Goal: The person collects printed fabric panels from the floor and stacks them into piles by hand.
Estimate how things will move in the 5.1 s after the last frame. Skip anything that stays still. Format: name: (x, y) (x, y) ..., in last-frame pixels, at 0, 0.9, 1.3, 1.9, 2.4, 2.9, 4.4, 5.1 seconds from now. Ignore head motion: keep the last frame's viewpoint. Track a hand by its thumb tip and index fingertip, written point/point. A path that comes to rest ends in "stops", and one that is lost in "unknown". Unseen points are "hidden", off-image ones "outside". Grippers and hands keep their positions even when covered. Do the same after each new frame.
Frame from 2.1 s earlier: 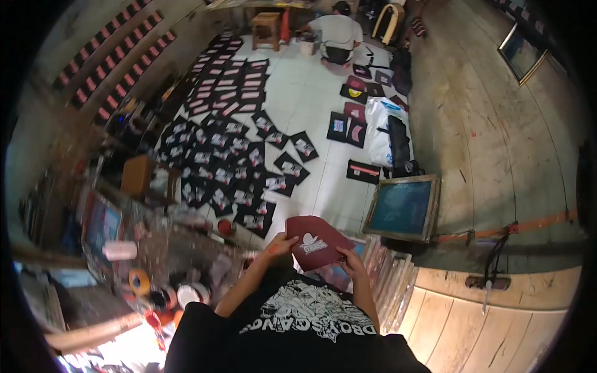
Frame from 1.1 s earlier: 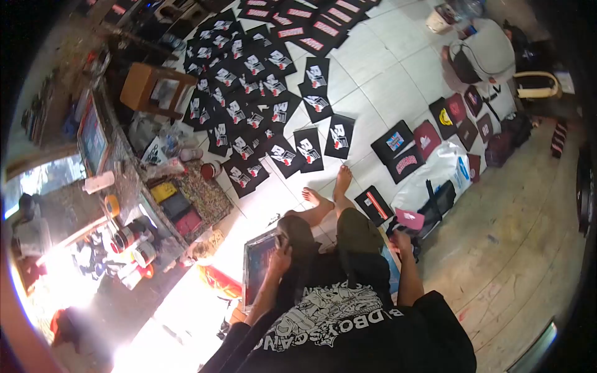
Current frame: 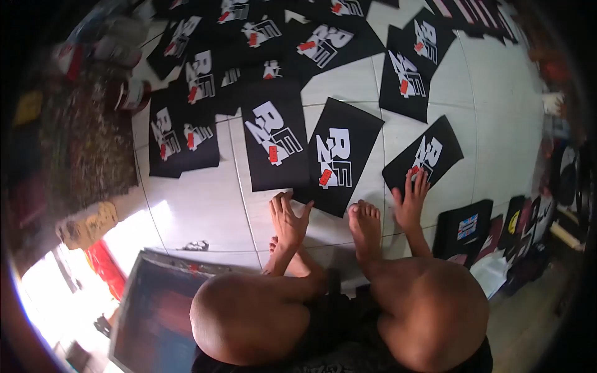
stack of black printed panels: hidden (314, 206) (289, 218) (260, 209) (224, 216) (242, 219) (223, 195) (216, 189)
black panel with RE logo: (275, 135) (275, 135) (251, 121) hidden hidden hidden hidden hidden
black panel with RE logo: (166, 135) (166, 135) (166, 135) (166, 135) (163, 173) hidden hidden hidden
black panel with RE logo: (199, 79) (199, 79) (199, 79) (199, 79) (199, 79) (211, 145) hidden hidden
left hand: (310, 204)/(291, 192) (301, 218)/(299, 216) (275, 241)/(274, 233) (258, 232)/(246, 224) (227, 236)/(228, 228) (237, 229)/(221, 229) (221, 213)/(226, 214) (198, 202)/(217, 191)
right hand: (393, 190)/(408, 171) (280, 197)/(276, 181) (244, 172)/(232, 148) (197, 167)/(178, 143) (191, 186)/(184, 189) (234, 181)/(216, 163) (225, 173)/(216, 142) (233, 173)/(219, 155)

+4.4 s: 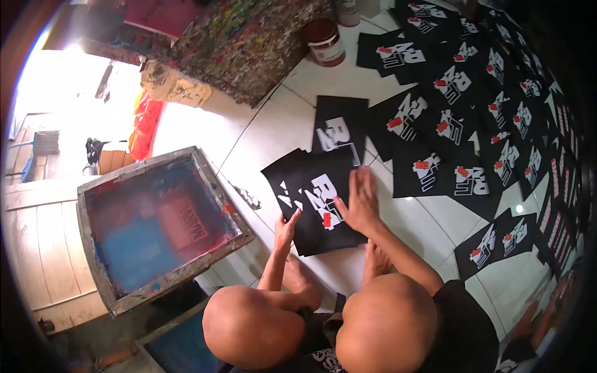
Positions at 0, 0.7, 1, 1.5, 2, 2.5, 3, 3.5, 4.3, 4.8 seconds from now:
stack of black printed panels: (317, 203) (315, 192) (321, 188) (317, 193) (326, 199) (331, 173) (339, 174) (346, 175) (366, 151) (371, 148)
black panel with RE logo: (423, 171) (423, 171) (404, 166) hidden hidden hidden hidden hidden hidden hidden
black panel with RE logo: (450, 126) (450, 126) (450, 126) (450, 126) (450, 126) (450, 126) (450, 126) (432, 115) hidden hidden
black panel with RE logo: (451, 85) (451, 85) (451, 85) (451, 85) (451, 85) (451, 85) (451, 85) (451, 85) (438, 73) hidden
left hand: (298, 209)/(297, 210) (294, 186)/(311, 192) (309, 193)/(312, 193) (288, 180)/(306, 191) (308, 188)/(311, 192) (305, 164)/(309, 166) (318, 160)/(322, 163) (317, 154)/(324, 160) (350, 137)/(347, 139) (350, 146)/(351, 136)
right hand: (339, 196)/(356, 171) (347, 207)/(352, 184) (369, 191)/(370, 178) (335, 130)/(346, 109) (332, 128)/(340, 114) (395, 74)/(396, 64) (368, 190)/(363, 155) (414, 139)/(419, 122) (432, 95)/(435, 87) (439, 178)/(452, 164)

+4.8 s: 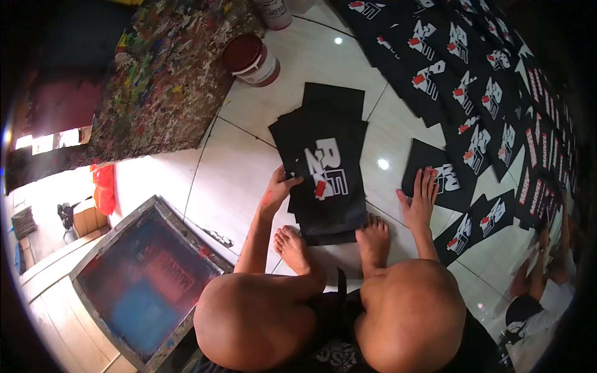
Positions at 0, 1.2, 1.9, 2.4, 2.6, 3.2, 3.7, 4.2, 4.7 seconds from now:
stack of black printed panels: (325, 173) (323, 172) (333, 167) (328, 138) (331, 137) (341, 142) (335, 150) (327, 156) (325, 165)
left hand: (302, 177)/(301, 163) (304, 170)/(303, 170) (284, 165)/(295, 166) (350, 173)/(348, 161) (353, 175)/(352, 162) (355, 173)/(353, 160) (337, 175)/(334, 161) (305, 176)/(300, 159) (302, 175)/(298, 156)
right hand: (403, 187)/(415, 170) (379, 64)/(401, 46) (354, 224)/(347, 197) (366, 199)/(391, 174) (370, 203)/(395, 178) unknown

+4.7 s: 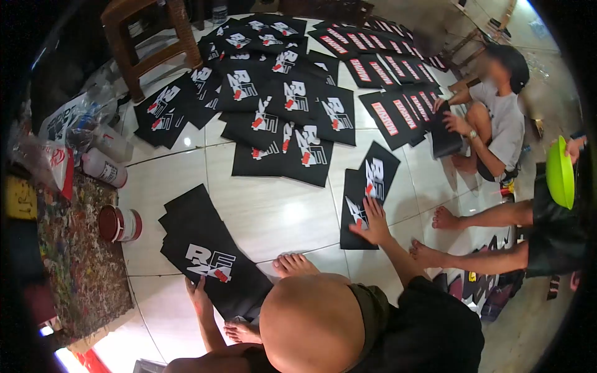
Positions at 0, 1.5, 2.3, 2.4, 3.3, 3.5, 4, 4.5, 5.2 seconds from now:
stack of black printed panels: (213, 258) (217, 262) (218, 269) (223, 268) (221, 266) (220, 265) (211, 266) (205, 270) (206, 262)
black panel with RE logo: (310, 149) (303, 142) (279, 206) (279, 206) (279, 206) (279, 206) (254, 228) (240, 285) hidden
black panel with RE logo: (259, 159) (242, 150) (212, 197) (212, 197) (212, 197) (212, 197) (196, 193) hidden hidden
left hand: (203, 277)/(192, 266) (208, 282)/(202, 271) (206, 280)/(207, 280) (207, 281)/(208, 282) (203, 273)/(208, 276) (205, 273)/(209, 277) (196, 278)/(203, 283) (182, 282)/(197, 276) (199, 278)/(204, 281)
right hand: (351, 229)/(366, 201) (272, 166)/(260, 136) (272, 275)/(244, 268) (256, 252)/(235, 233) (243, 229)/(239, 209) (242, 234)/(234, 204) (232, 217)/(229, 202) (217, 257)/(206, 232) (216, 271)/(198, 248)

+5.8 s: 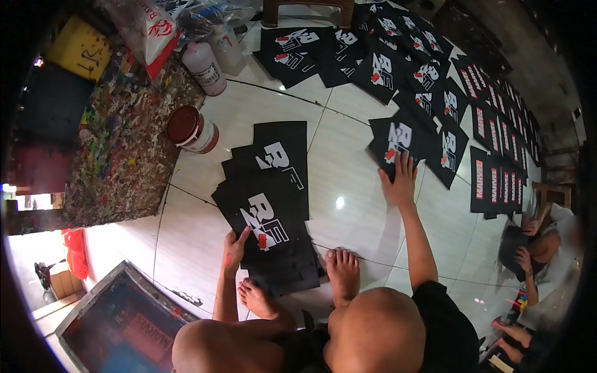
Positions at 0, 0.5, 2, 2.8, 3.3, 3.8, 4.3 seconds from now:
stack of black printed panels: (266, 222) (267, 222) (268, 210) (273, 160) (280, 133) (284, 145) (285, 138)
left hand: (248, 227)/(251, 229) (247, 227)/(250, 230) (256, 218)/(248, 201) (260, 171)/(252, 164) (241, 136)/(256, 135) (268, 151)/(262, 142) (271, 147)/(265, 145)
right hand: (380, 171)/(400, 153) (389, 145)/(406, 137) (272, 150)/(275, 129) (296, 52)/(298, 49) (336, 147)/(317, 117) (315, 87)/(313, 72) (323, 68)/(325, 47)

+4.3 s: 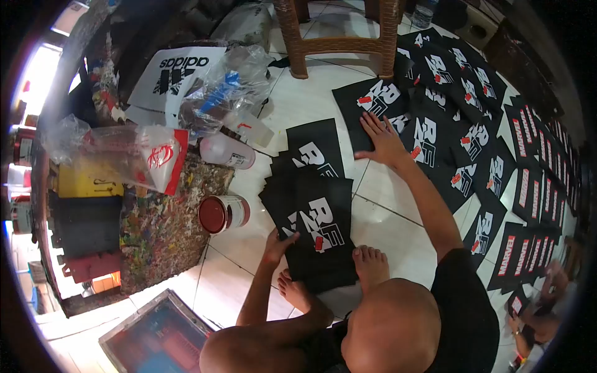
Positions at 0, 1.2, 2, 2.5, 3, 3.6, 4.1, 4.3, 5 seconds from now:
stack of black printed panels: (312, 222) (307, 243) (310, 235) (320, 222) (317, 211) stops
black panel with RE logo: hidden (455, 182) (455, 182) (459, 166) (400, 135) (348, 206) hidden hidden hidden
black panel with RE logo: hidden (463, 135) (463, 135) (463, 135) (463, 135) (463, 135) (463, 135) (448, 134) hidden
left hand: (297, 235)/(294, 226) (289, 238)/(285, 223) (283, 231)/(280, 229) (300, 217)/(296, 207) (295, 205)/(293, 197) (293, 203)/(294, 197) (297, 207)/(294, 195) stops
right hand: (356, 149)/(359, 120) (327, 238)/(337, 210) (337, 235)/(334, 213) (431, 159)/(446, 136) (400, 174)/(393, 155) (358, 225)/(366, 196) (348, 201)/(357, 174) (410, 156)/(427, 139) (387, 149)/(396, 127)

